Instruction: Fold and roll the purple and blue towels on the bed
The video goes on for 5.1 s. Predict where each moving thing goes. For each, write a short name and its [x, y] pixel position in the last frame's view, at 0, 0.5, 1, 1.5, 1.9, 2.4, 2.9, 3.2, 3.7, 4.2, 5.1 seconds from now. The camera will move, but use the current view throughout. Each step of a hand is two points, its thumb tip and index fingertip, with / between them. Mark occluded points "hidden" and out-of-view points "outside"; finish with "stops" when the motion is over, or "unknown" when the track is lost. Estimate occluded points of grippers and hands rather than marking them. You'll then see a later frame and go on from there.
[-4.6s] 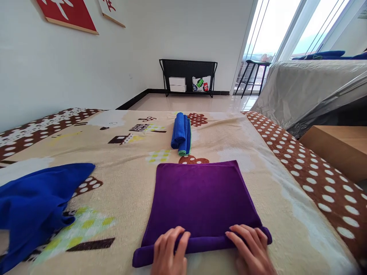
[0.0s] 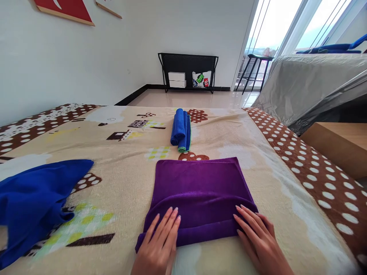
purple towel: [201, 202] [200, 201] [201, 201] [201, 201] [201, 201] [200, 209] [200, 203] stops
left hand: [172, 236]/[182, 218] [193, 248]/[206, 232] [195, 249]/[206, 233] [190, 249]/[203, 234] [145, 254]/[160, 238] [138, 247]/[152, 238] [185, 235]/[187, 212] [180, 230]/[185, 210] [174, 230]/[179, 210] [151, 225]/[155, 209] [162, 166]/[158, 168]
right hand: [241, 232]/[234, 216] [236, 236]/[224, 225] [236, 238]/[223, 227] [238, 240]/[228, 228] [263, 235]/[250, 221] [263, 230]/[253, 223] [228, 232]/[223, 210] [230, 227]/[226, 207] [238, 221]/[236, 202] [252, 212]/[246, 200] [235, 166]/[237, 168]

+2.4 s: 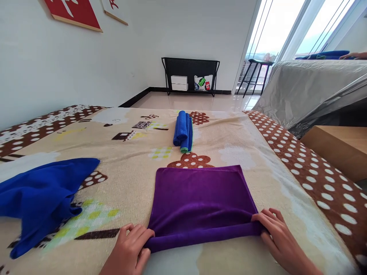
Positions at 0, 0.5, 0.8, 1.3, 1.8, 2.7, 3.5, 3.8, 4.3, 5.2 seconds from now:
left hand: [143, 241]/[156, 233] [187, 231]/[189, 210] [183, 226]/[188, 207] [177, 226]/[182, 207] [154, 221]/[158, 206] [165, 166]/[161, 168] [191, 186]/[194, 170] [154, 182]/[156, 169] [154, 233]/[171, 220] [174, 238]/[181, 216]
right hand: [263, 228]/[253, 221] [229, 229]/[224, 208] [230, 224]/[227, 206] [238, 219]/[236, 201] [252, 210]/[246, 199] [235, 167]/[238, 169] [207, 191]/[202, 172] [240, 183]/[236, 169] [259, 219]/[243, 210] [239, 233]/[231, 212]

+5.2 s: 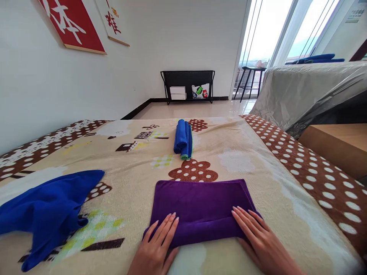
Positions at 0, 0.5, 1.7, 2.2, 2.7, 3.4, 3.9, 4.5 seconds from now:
purple towel: [202, 211] [203, 211] [202, 214] [204, 225] [202, 218] [199, 214] [201, 217] [204, 220]
left hand: [177, 244]/[183, 222] [147, 244]/[163, 225] [162, 245]/[173, 227] [151, 243]/[166, 225] [194, 229]/[204, 210] [152, 231]/[167, 214] [185, 231]/[200, 208] [162, 231]/[167, 211]
right hand: [241, 237]/[231, 215] [261, 228]/[247, 214] [252, 230]/[239, 213] [255, 222]/[244, 214] [220, 225]/[207, 206] [248, 219]/[237, 203] [223, 225]/[208, 207] [253, 219]/[239, 205]

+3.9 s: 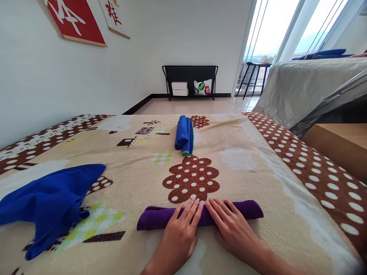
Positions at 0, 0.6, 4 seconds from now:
purple towel: [201, 214] [204, 218] [234, 132]
left hand: [185, 227]/[200, 205] [161, 226]/[167, 207] unknown
right hand: [223, 222]/[208, 204] [253, 217]/[239, 203] [228, 164]/[223, 157]

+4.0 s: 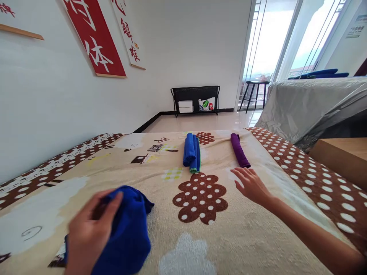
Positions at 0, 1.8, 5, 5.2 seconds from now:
blue towel: hidden [257, 225] [224, 235] [221, 233]
right hand: [236, 181]/[230, 174] [297, 211]/[291, 205] [307, 191]/[308, 194] [284, 183]/[288, 183]

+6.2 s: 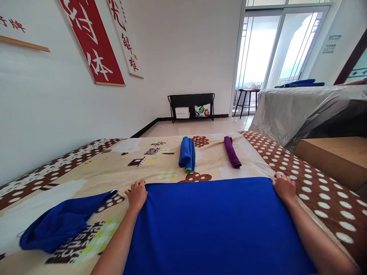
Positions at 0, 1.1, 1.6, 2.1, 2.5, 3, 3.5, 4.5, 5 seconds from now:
blue towel: [212, 225] [214, 226] [213, 228] [212, 226] [211, 229] [214, 228] [214, 233] [213, 229] [214, 222]
left hand: [151, 186]/[147, 181] [183, 194]/[180, 183] [165, 196]/[163, 185] [211, 214]/[211, 197] [127, 244]/[129, 222] [206, 239]/[206, 216] unknown
right hand: [269, 178]/[274, 176] [235, 189]/[235, 180] [259, 189]/[259, 181] [215, 209]/[211, 197] [297, 222]/[292, 208] [218, 238]/[211, 217] [314, 250]/[309, 229] unknown

